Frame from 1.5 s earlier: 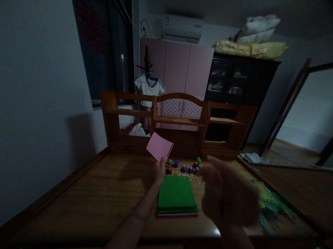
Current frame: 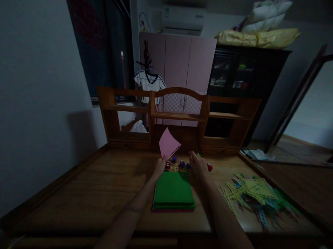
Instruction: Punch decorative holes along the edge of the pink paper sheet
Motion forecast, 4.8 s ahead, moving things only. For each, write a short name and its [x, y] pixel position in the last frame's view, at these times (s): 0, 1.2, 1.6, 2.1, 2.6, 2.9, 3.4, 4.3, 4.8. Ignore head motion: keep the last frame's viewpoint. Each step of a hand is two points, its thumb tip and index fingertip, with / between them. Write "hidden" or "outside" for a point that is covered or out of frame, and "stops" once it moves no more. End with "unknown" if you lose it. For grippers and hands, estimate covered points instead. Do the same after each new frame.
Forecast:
pink paper sheet: [169, 144] [163, 144] [163, 142] [157, 143] [156, 143] [152, 145] [153, 144] stops
purple craft punch: [188, 166] hidden hidden [187, 155] [189, 155] [187, 162] stops
left hand: [167, 155]/[171, 163] [162, 154]/[167, 163] [162, 154]/[168, 163] [169, 154]/[169, 156] [164, 151]/[167, 155] [161, 151]/[166, 157] [161, 151]/[166, 158] [159, 152]/[166, 161] unknown
right hand: [192, 157]/[190, 154] [185, 160]/[187, 159] [181, 165]/[184, 163] [185, 156]/[186, 152] [186, 156]/[187, 155] [183, 161]/[184, 160] stops

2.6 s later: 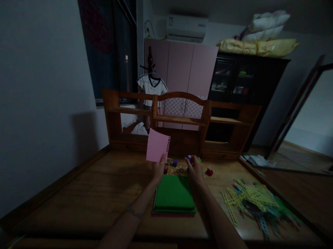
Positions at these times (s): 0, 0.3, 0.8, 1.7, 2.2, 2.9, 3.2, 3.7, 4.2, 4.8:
purple craft punch: [190, 159] [188, 165] stops
right hand: [187, 160]/[188, 159] [184, 165]/[185, 164] [184, 166]/[185, 165] stops

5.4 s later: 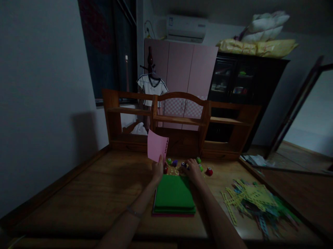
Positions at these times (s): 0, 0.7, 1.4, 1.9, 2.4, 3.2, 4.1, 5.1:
right hand: [183, 167]/[184, 165] [182, 167]/[184, 166] [204, 158]/[205, 158] [204, 160]/[205, 161] [204, 160]/[205, 162] [206, 159]/[206, 161] [204, 159]/[206, 162] [202, 159]/[204, 162]

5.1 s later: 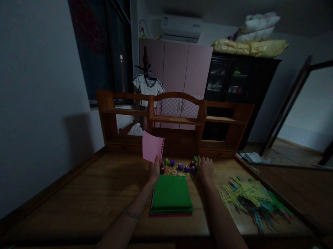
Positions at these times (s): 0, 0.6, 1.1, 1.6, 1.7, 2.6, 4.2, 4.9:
pink paper sheet: [153, 147] [153, 147] [153, 147] [154, 148] [155, 148] [163, 146] [158, 148] [161, 150]
green craft punch: [166, 162] [166, 162] [166, 162] [170, 161] [171, 161] [178, 159] [181, 161] [186, 160]
right hand: [199, 158]/[201, 161] [195, 160]/[198, 162] [170, 161]/[171, 159] [166, 163]/[168, 161] [166, 163]/[167, 161] [178, 162]/[178, 157] [181, 159]/[180, 157] [189, 155]/[185, 158]

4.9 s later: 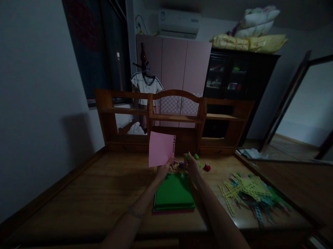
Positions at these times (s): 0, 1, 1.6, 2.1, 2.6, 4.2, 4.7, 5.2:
pink paper sheet: [161, 149] [171, 148] [168, 149] [171, 148] [172, 151] hidden [170, 146] [168, 146]
green craft punch: [187, 158] hidden [180, 161] [179, 160] [180, 160] [182, 161] [182, 159] [185, 161]
left hand: [172, 157]/[176, 163] [176, 161]/[176, 171] [177, 162]/[176, 172] [174, 159]/[175, 172] [174, 161]/[176, 172] unknown

